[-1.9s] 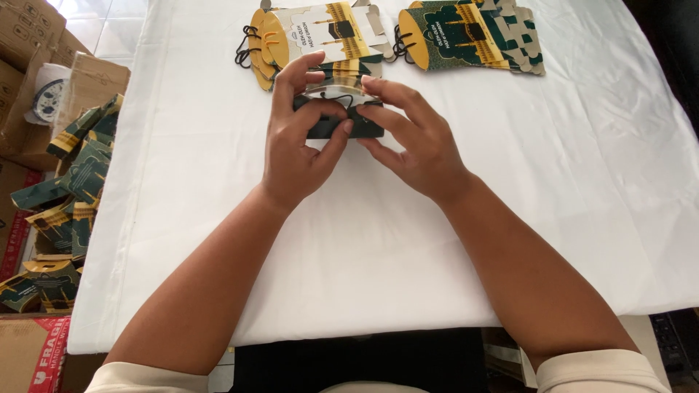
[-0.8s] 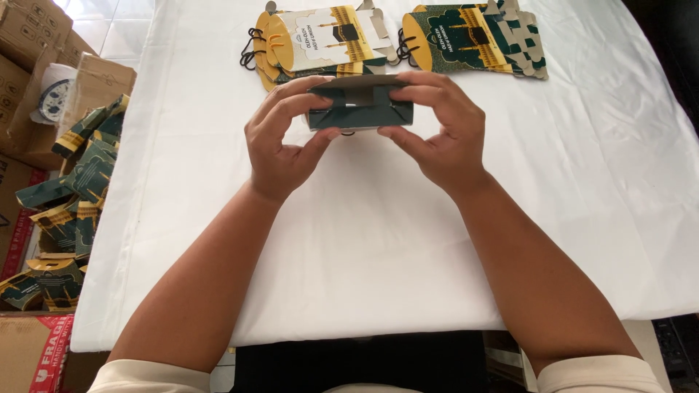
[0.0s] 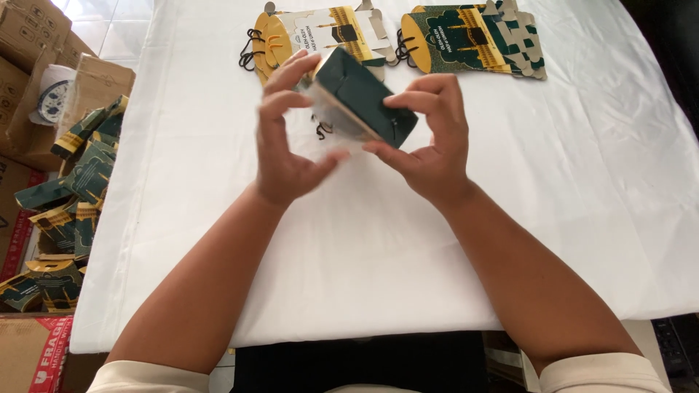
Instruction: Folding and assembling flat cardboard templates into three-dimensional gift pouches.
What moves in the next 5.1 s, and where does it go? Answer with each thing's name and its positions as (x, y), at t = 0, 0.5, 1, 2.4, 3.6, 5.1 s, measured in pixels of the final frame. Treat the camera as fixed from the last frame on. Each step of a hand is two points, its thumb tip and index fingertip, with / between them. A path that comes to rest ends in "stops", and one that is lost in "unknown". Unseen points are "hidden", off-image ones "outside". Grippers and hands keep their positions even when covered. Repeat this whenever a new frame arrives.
green and gold cardboard pouch: (358, 100) (354, 114) (369, 129) (351, 107) (361, 125) (352, 107)
left hand: (342, 153)/(310, 104) (369, 161)/(358, 109) (376, 177)/(359, 141) (369, 141)/(327, 89) (365, 159)/(338, 113) (365, 152)/(318, 72)
right hand: (367, 146)/(393, 100) (394, 129)/(372, 105) (399, 118)/(404, 100) (351, 147)/(391, 76) (372, 148)/(377, 113) (400, 112)/(378, 82)

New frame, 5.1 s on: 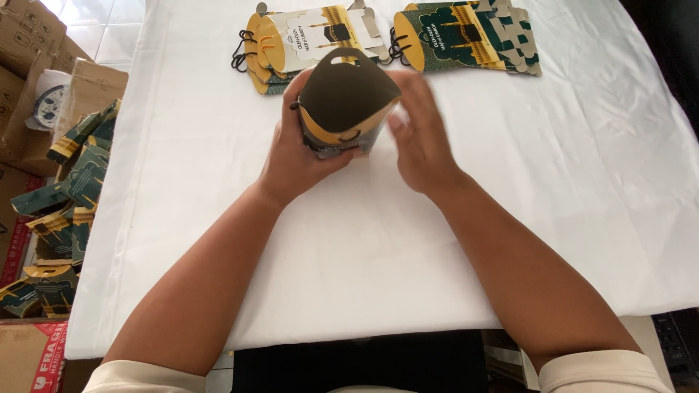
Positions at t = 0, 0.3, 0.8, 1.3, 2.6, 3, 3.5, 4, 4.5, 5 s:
green and gold cardboard pouch: (345, 107) (358, 115) (361, 125) (362, 125) (351, 113) (346, 113) (347, 118) (346, 117) (359, 104) (365, 103)
left hand: (359, 152)/(310, 72) (364, 153)/(324, 78) (360, 144)/(350, 88) (360, 148)/(332, 75) (350, 132)/(332, 87) (336, 124)/(336, 101) (326, 115)/(316, 102) (325, 114)/(315, 98) (350, 137)/(337, 85) (369, 155)/(350, 82)
right hand: (392, 111)/(370, 81) (362, 161)/(379, 110) (360, 135)/(354, 138) (400, 126)/(399, 120) (374, 112)/(375, 78) (372, 119)/(367, 96) (378, 111)/(380, 86) (382, 109)/(380, 86) (356, 137)/(372, 82) (377, 130)/(364, 77)

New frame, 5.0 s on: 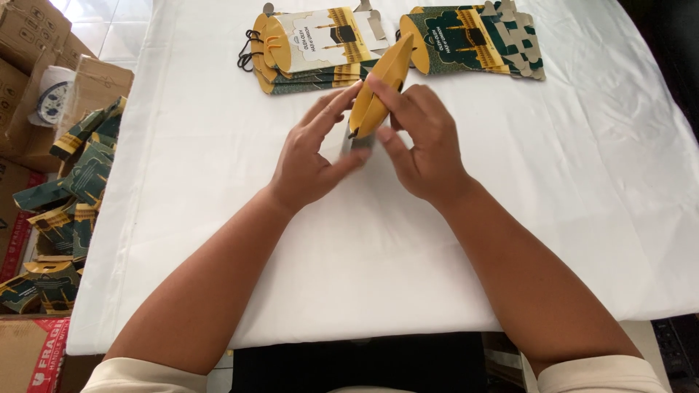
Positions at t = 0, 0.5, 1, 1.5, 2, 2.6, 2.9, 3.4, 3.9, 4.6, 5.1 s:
green and gold cardboard pouch: (371, 104) (371, 119) (355, 122) (378, 126) (209, 85) outside hidden hidden hidden hidden hidden
green and gold cardboard pouch: (462, 39) (462, 39) (462, 39) (462, 39) (462, 39) (462, 39) (462, 39) (462, 39) (459, 42) (328, 72) (363, 106)
left hand: (374, 155)/(356, 83) (347, 147)/(360, 98) (332, 111)/(347, 104) (331, 129)/(359, 103) (204, 100)/(174, 74) outside (108, 102)/(93, 90) (368, 148)/(361, 124) (359, 153)/(353, 134) (299, 90)/(288, 58) (325, 122)/(318, 113)
right hand: (383, 131)/(371, 78) (368, 118)/(384, 93) (392, 109)/(366, 103) (386, 103)/(392, 106) (407, 105)/(378, 77) (369, 134)/(346, 145) (385, 118)/(361, 135) (428, 92)/(439, 85) (453, 71)/(460, 54) (377, 117)/(371, 102) (386, 104)/(401, 74)

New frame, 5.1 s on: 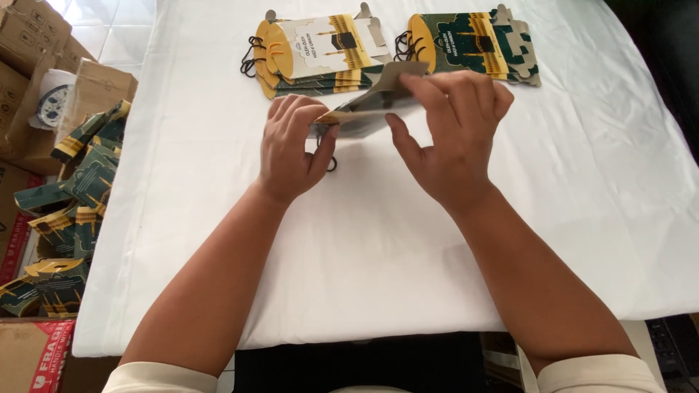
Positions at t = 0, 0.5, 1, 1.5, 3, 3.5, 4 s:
green and gold cardboard pouch: (366, 109) (363, 104) (360, 102) (367, 102) (354, 121) (349, 118) (363, 108)
left hand: (333, 125)/(326, 116) (378, 150)/(323, 78) (386, 135)/(320, 74) (359, 121)/(331, 73) (320, 129)/(331, 123) (306, 109)/(321, 97) (364, 159)/(374, 119)
right hand: (392, 108)/(406, 81) (391, 118)/(402, 127) (383, 129)/(396, 135) (377, 130)/(397, 112) (388, 121)/(381, 114) (396, 125)/(379, 112) (363, 162)/(386, 109)

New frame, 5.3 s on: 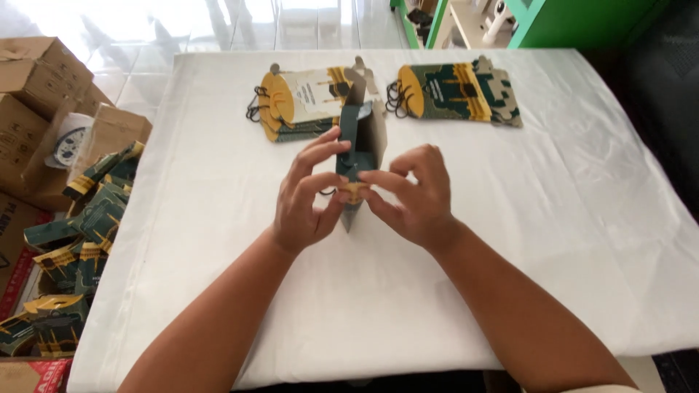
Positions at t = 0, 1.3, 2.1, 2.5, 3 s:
left hand: (351, 197)/(348, 180) (366, 203)/(365, 173) (359, 199)/(349, 178) (357, 196)/(343, 181) (363, 195)/(330, 174)
right hand: (363, 189)/(361, 173) (364, 183)/(357, 168) (365, 189)/(366, 178) (354, 193)/(351, 184) (356, 205)/(345, 189)

